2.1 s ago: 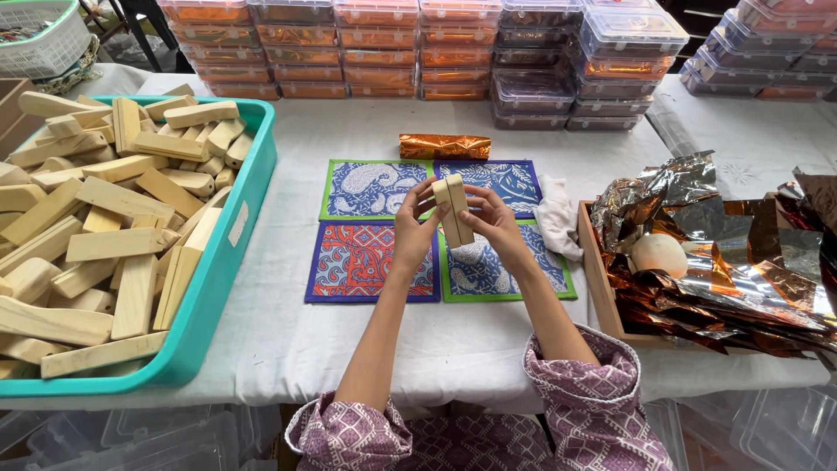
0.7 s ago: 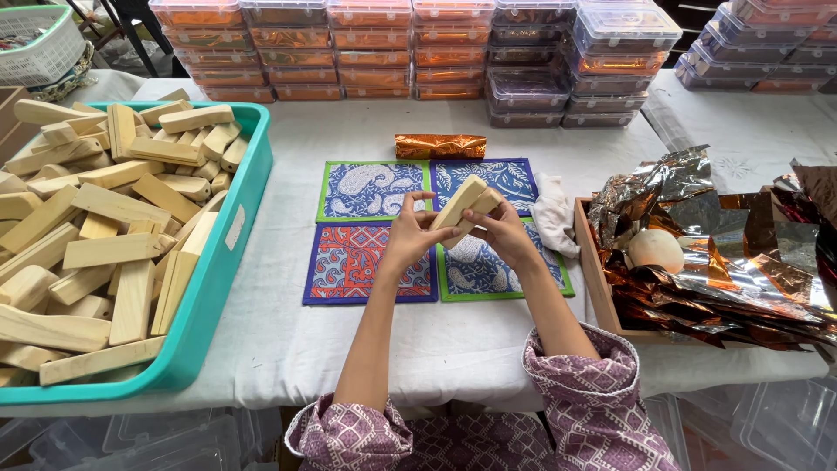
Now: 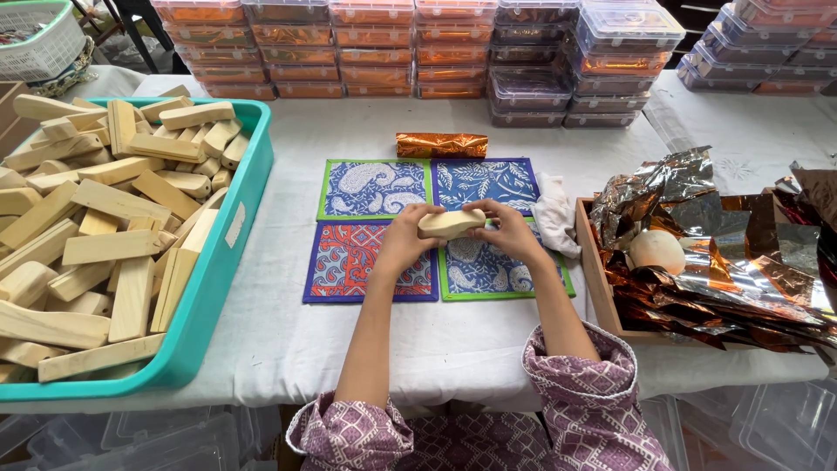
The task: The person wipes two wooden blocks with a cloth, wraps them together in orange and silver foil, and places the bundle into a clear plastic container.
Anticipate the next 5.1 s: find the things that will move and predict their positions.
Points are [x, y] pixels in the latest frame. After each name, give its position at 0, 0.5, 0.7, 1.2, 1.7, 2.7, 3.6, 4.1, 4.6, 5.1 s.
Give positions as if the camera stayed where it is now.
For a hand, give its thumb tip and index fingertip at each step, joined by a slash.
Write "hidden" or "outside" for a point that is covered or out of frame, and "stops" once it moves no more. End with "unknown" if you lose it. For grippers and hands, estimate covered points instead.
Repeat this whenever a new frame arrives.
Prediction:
orange and silver foil sheet: hidden hidden hidden hidden hidden hidden [650, 191] [647, 174] [707, 221] [706, 254]
left hand: [443, 243]/[442, 209] [429, 242]/[434, 206] [428, 240]/[433, 205] [431, 237]/[435, 201] [433, 236]/[435, 201] [432, 206]/[413, 184] [431, 204]/[417, 185] stops
right hand: [468, 235]/[463, 209] [468, 237]/[465, 209] [471, 237]/[466, 207] [472, 238]/[467, 206] [472, 240]/[469, 204] [594, 153]/[577, 127] [679, 150]/[673, 141] [673, 155]/[678, 133] [705, 205]/[715, 193] [712, 241]/[724, 241]

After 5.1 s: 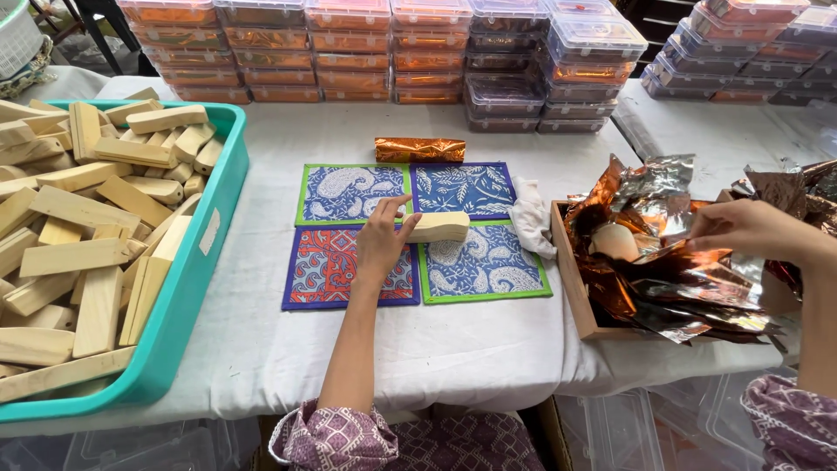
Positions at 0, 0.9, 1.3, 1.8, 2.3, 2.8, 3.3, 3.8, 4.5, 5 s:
orange and silver foil sheet: [680, 259] [738, 165] [511, 143] [450, 175] [446, 192] [438, 191] [430, 190] [425, 191] [501, 215] [465, 245]
white oval stone: [613, 242] [613, 242] [613, 242] [591, 239] [637, 200] [648, 262] [666, 263] stops
left hand: [421, 216]/[410, 198] [425, 212]/[412, 193] [483, 245]/[456, 200] [440, 217]/[439, 199] [437, 215]/[437, 200] [435, 214]/[435, 199] [430, 212]/[425, 196] [411, 192]/[399, 187] [416, 202]/[412, 180] [453, 228]/[426, 188]
right hand: [685, 246]/[696, 246] [759, 118]/[774, 114] [470, 226]/[470, 213] [597, 251]/[604, 224] [631, 224]/[656, 206] [643, 283]/[660, 263] [638, 249]/[671, 197] [438, 207]/[452, 178] [499, 193]/[495, 185] [489, 199]/[503, 183]

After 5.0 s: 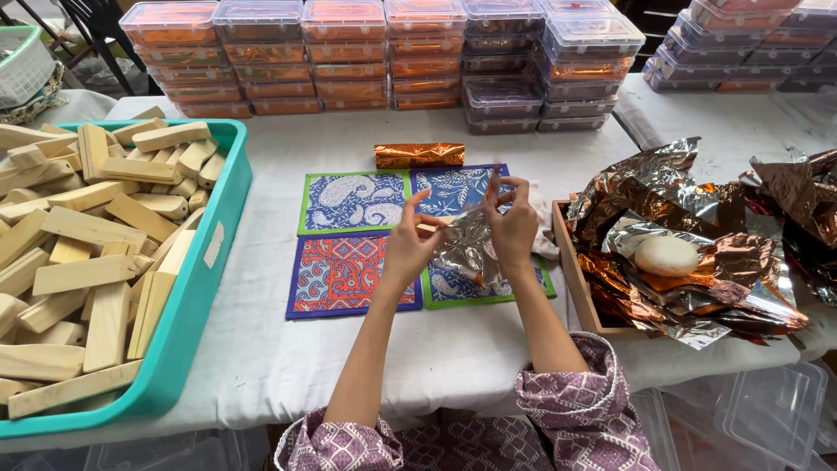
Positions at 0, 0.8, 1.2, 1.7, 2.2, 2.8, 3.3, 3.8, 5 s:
pair of wooden blocks: [442, 226] [461, 226] [470, 208] [463, 194] [445, 225] [433, 241] [437, 244] [439, 248] [447, 239]
orange and silver foil sheet: [467, 245] [404, 212] [400, 216] [422, 222] [426, 215] [431, 220] [433, 221] [437, 222] [436, 212]
left hand: [454, 228]/[426, 191] [385, 221]/[361, 204] [392, 235]/[371, 208] [445, 259]/[430, 224] [433, 241]/[435, 211] [432, 260]/[419, 229] [437, 267]/[427, 232] [432, 268]/[425, 231] [446, 282]/[443, 269]
right hand: [489, 198]/[503, 183] [455, 243]/[450, 204] [480, 224]/[484, 197] [472, 210]/[476, 190] [456, 230]/[454, 209] [462, 215]/[464, 220] [462, 220]/[455, 212] [451, 235]/[454, 213] [451, 259]/[447, 227]

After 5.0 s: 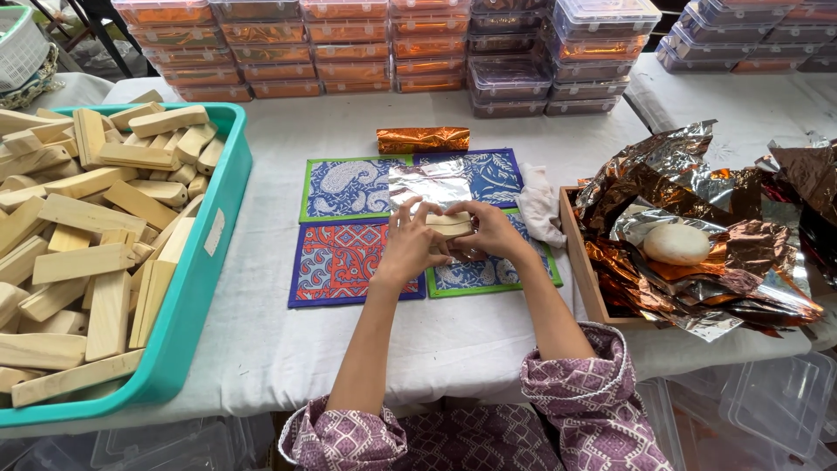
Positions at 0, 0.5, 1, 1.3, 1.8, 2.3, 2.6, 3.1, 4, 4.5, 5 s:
orange and silver foil sheet: [435, 199] [433, 196] [435, 200] [435, 204] [435, 211] [438, 218] stops
left hand: [446, 269]/[444, 256] [446, 257]/[442, 245] [435, 252]/[427, 219] [432, 242]/[426, 222] [435, 234]/[426, 222] [428, 222]/[422, 218] [410, 206]/[406, 209] [444, 243]/[437, 223] [432, 252]/[432, 217] [435, 252]/[425, 220] [439, 246]/[416, 220]
right hand: [452, 246]/[447, 214] [453, 257]/[442, 211] [455, 247]/[446, 213] [458, 240]/[453, 217] [458, 226]/[458, 219] [461, 216]/[468, 222] [462, 216]/[472, 225] [470, 205]/[472, 203] [457, 247]/[448, 214] [458, 251]/[455, 215] [460, 250]/[454, 207]

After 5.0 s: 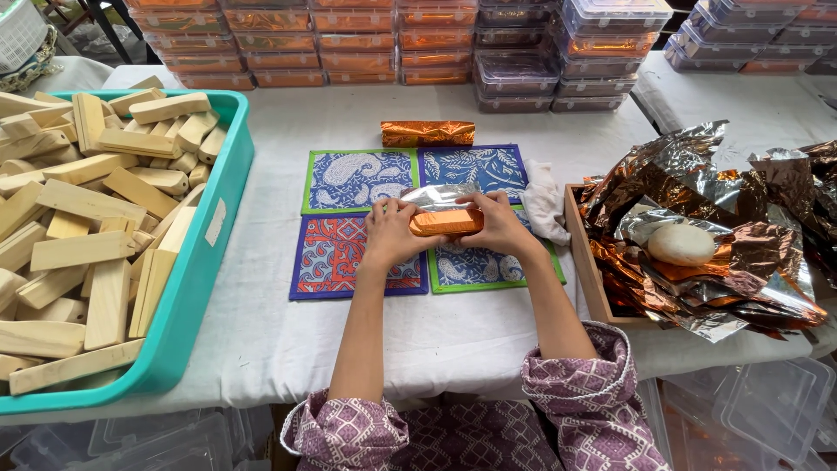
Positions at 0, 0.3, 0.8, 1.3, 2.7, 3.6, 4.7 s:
left hand: [442, 241]/[419, 214] [419, 206]/[410, 212] [423, 205]/[411, 195] [429, 212]/[413, 182] [443, 222]/[436, 212] [446, 236]/[434, 214] [443, 235]/[434, 209]
right hand: [463, 245]/[459, 202] [463, 247]/[460, 198] [463, 247]/[462, 204] [457, 249]/[466, 201] [461, 228]/[458, 207] [480, 191]/[483, 175] [448, 222]/[446, 188]

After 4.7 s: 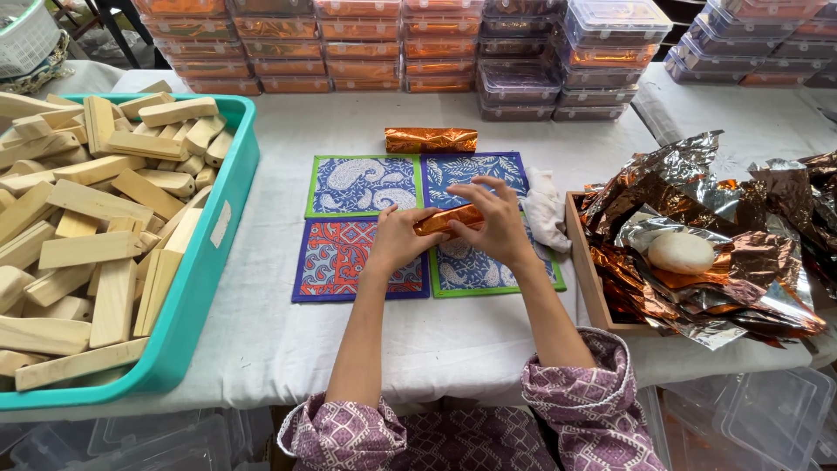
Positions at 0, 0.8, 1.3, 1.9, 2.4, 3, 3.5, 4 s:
orange and silver foil sheet: [446, 220] [446, 222] [443, 221] [434, 197] [423, 147] [410, 145] stops
left hand: [446, 237]/[438, 212] [442, 237]/[441, 211] [444, 235]/[440, 208] [418, 194]/[396, 172] [457, 230]/[452, 218] [469, 240]/[467, 232] stops
right hand: [451, 224]/[451, 190] [452, 234]/[445, 207] [450, 231]/[445, 207] [457, 204]/[454, 183] [435, 152]/[436, 134] [418, 138]/[418, 129] stops

